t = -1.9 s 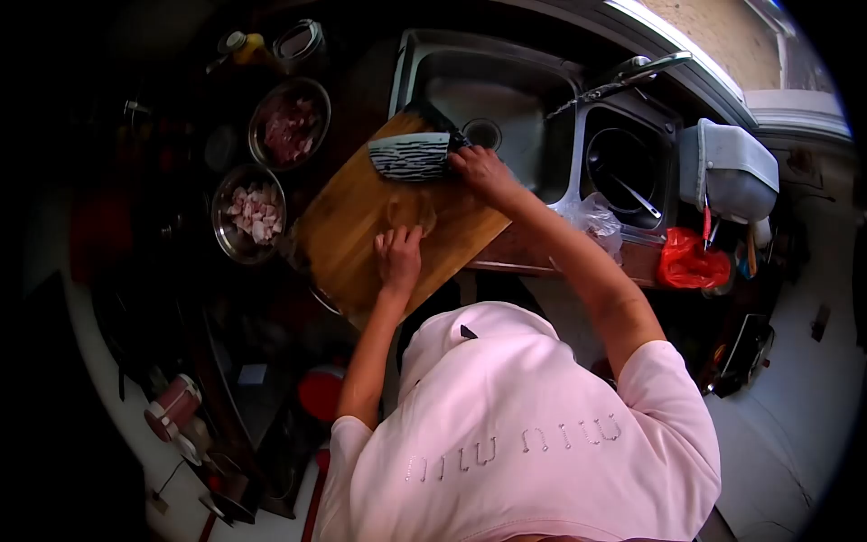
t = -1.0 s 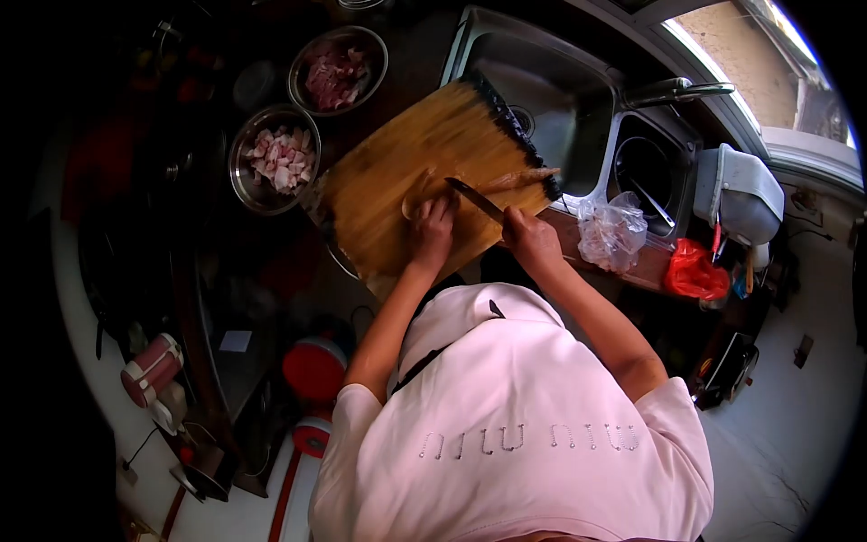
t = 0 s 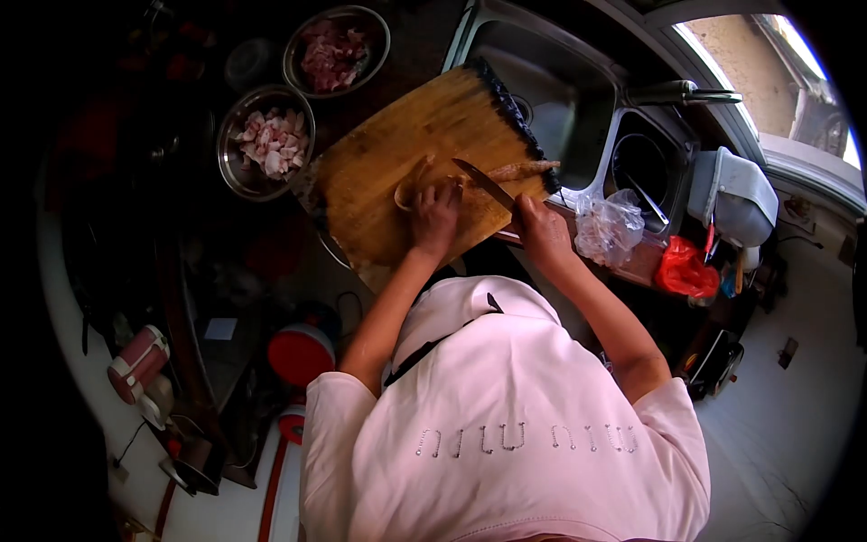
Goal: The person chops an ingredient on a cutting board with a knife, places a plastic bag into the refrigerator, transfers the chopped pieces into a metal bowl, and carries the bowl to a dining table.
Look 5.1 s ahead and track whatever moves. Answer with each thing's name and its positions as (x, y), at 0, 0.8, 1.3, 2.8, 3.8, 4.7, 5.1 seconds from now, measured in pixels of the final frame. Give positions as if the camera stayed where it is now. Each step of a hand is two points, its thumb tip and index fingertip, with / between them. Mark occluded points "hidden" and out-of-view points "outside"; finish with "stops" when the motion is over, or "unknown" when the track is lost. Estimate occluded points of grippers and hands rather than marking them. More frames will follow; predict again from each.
cleaver with patterned blade: (489, 187) (478, 204) (512, 196) (450, 174) (475, 195) (475, 208) (446, 197)
left hand: (452, 200)/(457, 184) (450, 197)/(452, 187) (464, 174)/(465, 171) (448, 205)/(454, 197) (447, 208)/(450, 200) stops
right hand: (518, 215)/(523, 212) (511, 223)/(511, 218) (528, 224)/(538, 223) (483, 197)/(487, 193) (505, 220)/(509, 215) (510, 231)/(511, 226) (482, 222)/(485, 214)

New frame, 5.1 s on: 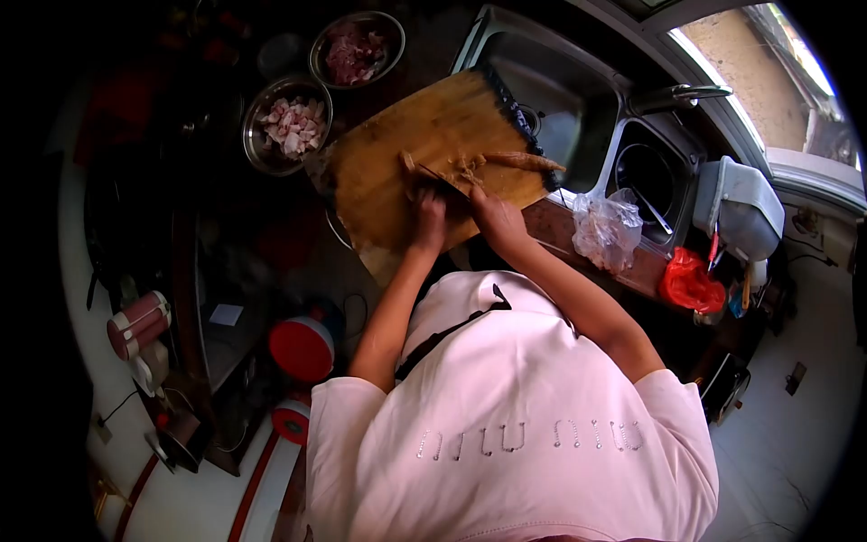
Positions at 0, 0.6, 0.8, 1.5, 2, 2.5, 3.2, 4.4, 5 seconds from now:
cleaver with patterned blade: (446, 183) (463, 183) (445, 176) (450, 172) (458, 187) (460, 196) (465, 187) (464, 186) (445, 173)
right hand: (479, 208)/(482, 201) (494, 209)/(497, 201) (479, 202)/(481, 196) (478, 198)/(485, 191) (486, 208)/(489, 203) (490, 216)/(494, 211) (495, 210)/(500, 205) (491, 208)/(496, 201) (471, 194)/(477, 187)

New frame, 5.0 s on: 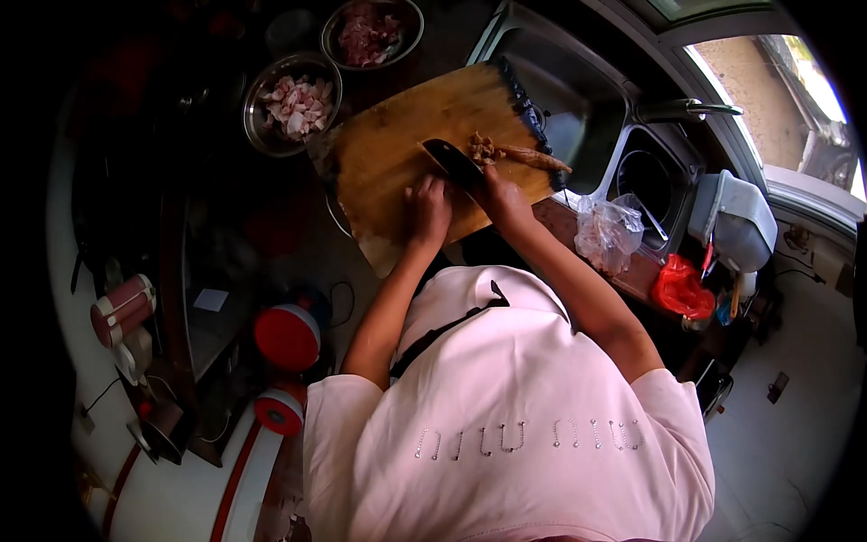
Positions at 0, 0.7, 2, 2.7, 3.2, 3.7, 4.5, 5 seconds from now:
cleaver with patterned blade: (455, 164) (456, 170) (436, 160) (458, 175) (464, 185) (468, 177) (484, 181) (567, 160)
bunch of brown food strips: (435, 178) (434, 176) (437, 175) (443, 172) (448, 175) (492, 146) stops
left hand: (446, 192)/(446, 185) (442, 188)/(443, 181) (442, 192)/(444, 180) (446, 190)/(444, 180) (442, 185)/(439, 182) (439, 181)/(436, 181) (449, 175)/(441, 168) (519, 157)/(521, 148)
right hand: (481, 188)/(488, 181) (489, 194)/(491, 190) (468, 183)/(471, 176) (485, 196)/(491, 190) (496, 206)/(500, 201) (495, 202)/(499, 196) (508, 208)/(515, 202) (572, 195)/(583, 195)

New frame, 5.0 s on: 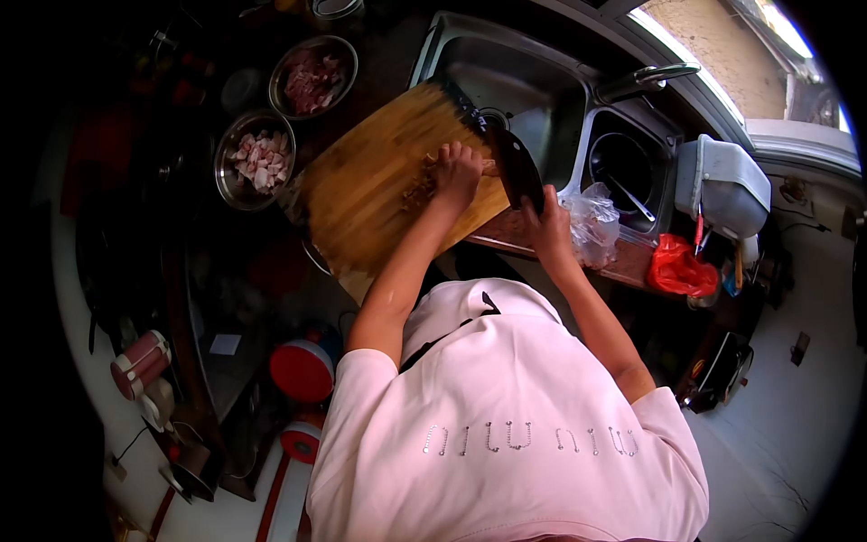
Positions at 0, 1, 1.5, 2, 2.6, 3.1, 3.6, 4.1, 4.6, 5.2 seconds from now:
cleaver with patterned blade: (515, 165) (443, 181) (411, 181) (414, 193) (408, 199) (418, 197) (424, 197) (397, 197) (407, 216) (424, 215)
long tapered brown food strip: (478, 165) (385, 195) (400, 204) (403, 205) (401, 209) (408, 207) (406, 211) (399, 215) stops
left hand: (474, 170)/(474, 160) (388, 210)/(379, 198) (407, 216)/(410, 207) (406, 216)/(405, 210) (410, 218)/(406, 214) (414, 217)/(408, 208) (408, 217)/(404, 210) (415, 220)/(407, 215) (402, 227)/(392, 223) (391, 220)/(385, 213)
right hand: (527, 199)/(538, 197) (466, 200)/(472, 194) (438, 202)/(445, 193) (444, 213)/(448, 209) (439, 217)/(442, 207) (449, 218)/(453, 210) (456, 214)/(458, 206) (429, 213)/(434, 207) (442, 231)/(441, 226) (457, 228)/(460, 223)

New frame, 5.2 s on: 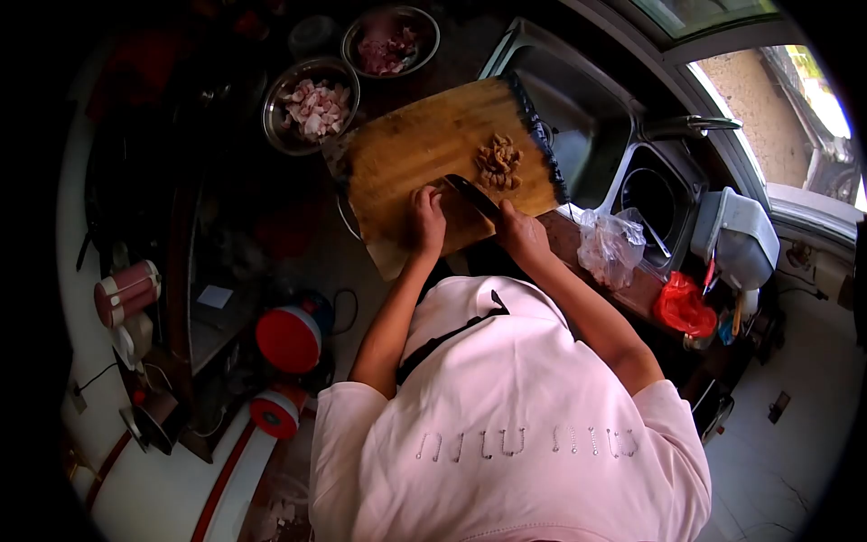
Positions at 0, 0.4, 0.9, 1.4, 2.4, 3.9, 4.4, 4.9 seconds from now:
cleaver with patterned blade: (474, 198) (467, 196) (468, 195) (468, 193) (455, 206) (513, 160) stops
left hand: (438, 196)/(434, 188) (447, 200)/(442, 188) (443, 203)/(438, 194) (442, 205)/(441, 199) (435, 208)/(433, 206) (480, 202)/(463, 163) (480, 208)/(487, 190) (542, 232)/(549, 213)
right hand: (503, 218)/(507, 214) (491, 217)/(497, 213) (499, 220)/(502, 214) (495, 216)/(499, 210) (482, 227)/(486, 221) (528, 199)/(532, 188) (569, 198)/(576, 197) (651, 269)/(657, 273)

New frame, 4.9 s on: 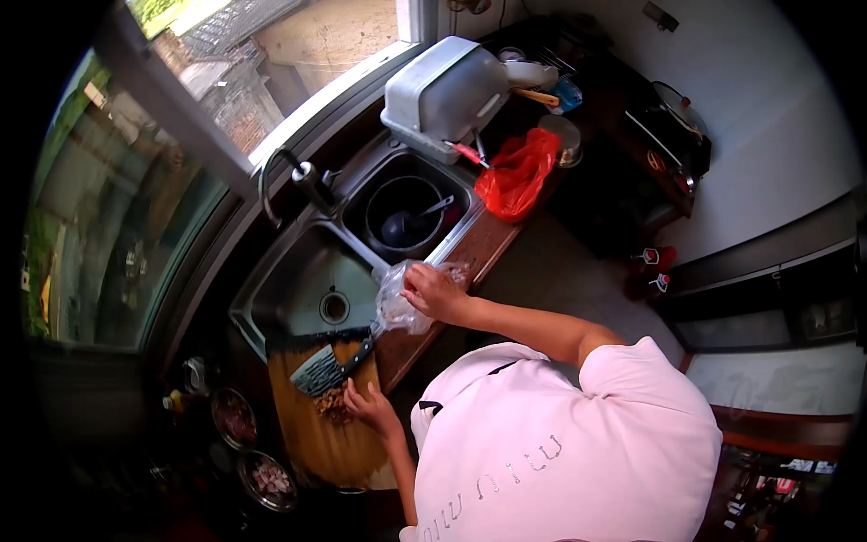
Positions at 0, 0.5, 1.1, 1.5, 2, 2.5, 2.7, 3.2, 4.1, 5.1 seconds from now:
small empty steel bowl: hidden (498, 52) (498, 52) (486, 60) (486, 36) (412, 270) (413, 378) (361, 416) (316, 289) (319, 282)
left hand: (367, 386)/(350, 380) (429, 256)/(414, 247) (450, 200)/(443, 189) (461, 206)/(454, 197) (472, 223)/(464, 213) (437, 321)/(413, 314) (423, 388)/(402, 388) (380, 431)/(360, 432) (311, 302)/(299, 311) (327, 302)/(339, 285)
right hand: (404, 296)/(411, 286) (504, 196)/(505, 194) (542, 96)/(544, 99) (479, 56)/(484, 65) (507, 25)/(499, 26) (469, 264)/(464, 264) (469, 364)/(458, 366) (325, 262)/(323, 254) (329, 270)/(329, 269) (346, 191)/(345, 183)

